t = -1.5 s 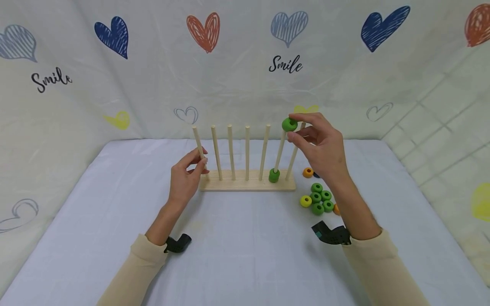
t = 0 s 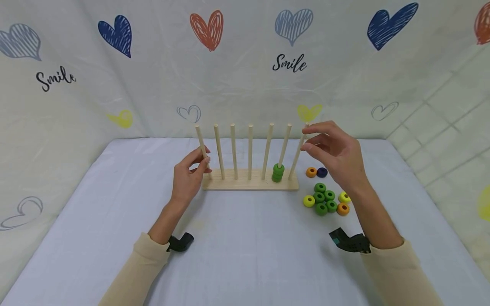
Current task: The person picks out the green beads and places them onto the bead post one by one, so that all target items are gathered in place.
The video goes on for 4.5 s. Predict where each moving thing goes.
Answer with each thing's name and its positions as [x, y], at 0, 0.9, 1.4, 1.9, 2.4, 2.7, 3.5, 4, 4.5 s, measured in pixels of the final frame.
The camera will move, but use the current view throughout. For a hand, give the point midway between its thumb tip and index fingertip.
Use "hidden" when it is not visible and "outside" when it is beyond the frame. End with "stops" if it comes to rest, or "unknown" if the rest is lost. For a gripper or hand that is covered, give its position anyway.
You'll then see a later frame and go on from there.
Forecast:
left hand: [217, 156] [217, 156] [217, 156] [216, 156] [216, 156] [216, 155] [216, 150] [214, 145] [214, 146]
right hand: [312, 139] [327, 153] [331, 162] [335, 171] [337, 180] [339, 184] [337, 193] stops

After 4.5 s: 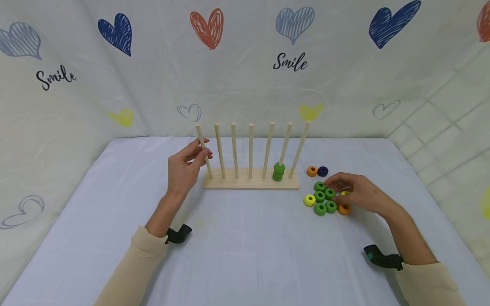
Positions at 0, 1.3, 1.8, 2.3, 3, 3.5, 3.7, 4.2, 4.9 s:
green wooden bead: [330, 193] [331, 171] [328, 160] [325, 152] [318, 145] [314, 142] [311, 141] [307, 137] [300, 131]
right hand: [336, 194] [337, 171] [334, 162] [332, 152] [325, 145] [321, 142] [319, 141] [315, 138] [308, 133]

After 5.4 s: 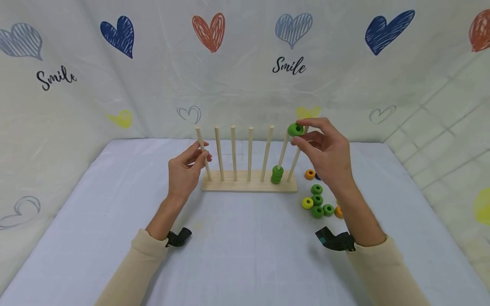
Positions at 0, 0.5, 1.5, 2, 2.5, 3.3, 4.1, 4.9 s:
green wooden bead: [296, 129] [292, 126] [279, 165] stops
right hand: [303, 131] [300, 129] [302, 133] [315, 138] [324, 152] [334, 165] [333, 193] [336, 208]

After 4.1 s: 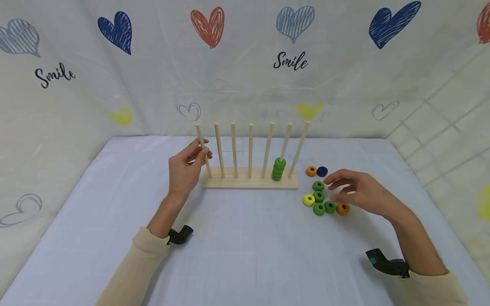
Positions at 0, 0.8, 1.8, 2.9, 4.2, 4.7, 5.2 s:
green wooden bead: [330, 207] [330, 207] [330, 204] [328, 176] [322, 155] [316, 148] [312, 144]
right hand: [335, 191] [337, 205] [335, 206] [333, 177] [327, 157] [323, 150] [319, 144]

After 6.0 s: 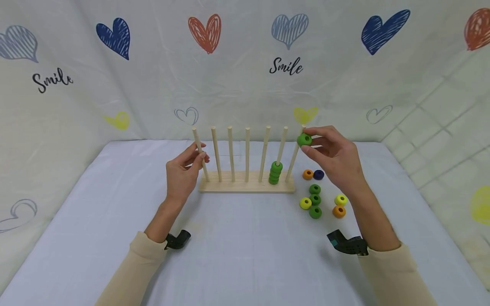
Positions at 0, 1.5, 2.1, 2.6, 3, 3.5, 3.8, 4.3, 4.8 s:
green wooden bead: [304, 140] [293, 127] [285, 131] [278, 161] stops
right hand: [311, 140] [300, 130] [294, 132] [297, 135] [304, 138] [310, 143] [315, 149] [319, 155] [320, 163]

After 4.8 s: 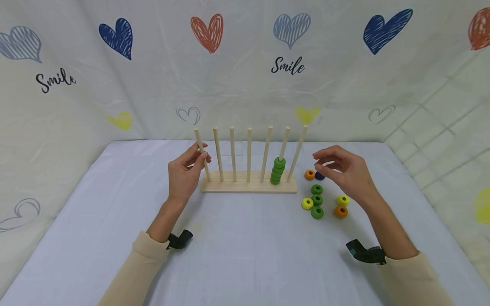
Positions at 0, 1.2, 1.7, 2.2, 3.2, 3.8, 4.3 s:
green wooden bead: [316, 190] [316, 190] [316, 190] [316, 190] [318, 191] [319, 186] [318, 175]
right hand: [322, 163] [325, 172] [324, 177] [324, 181] [324, 195] [323, 189] [322, 178]

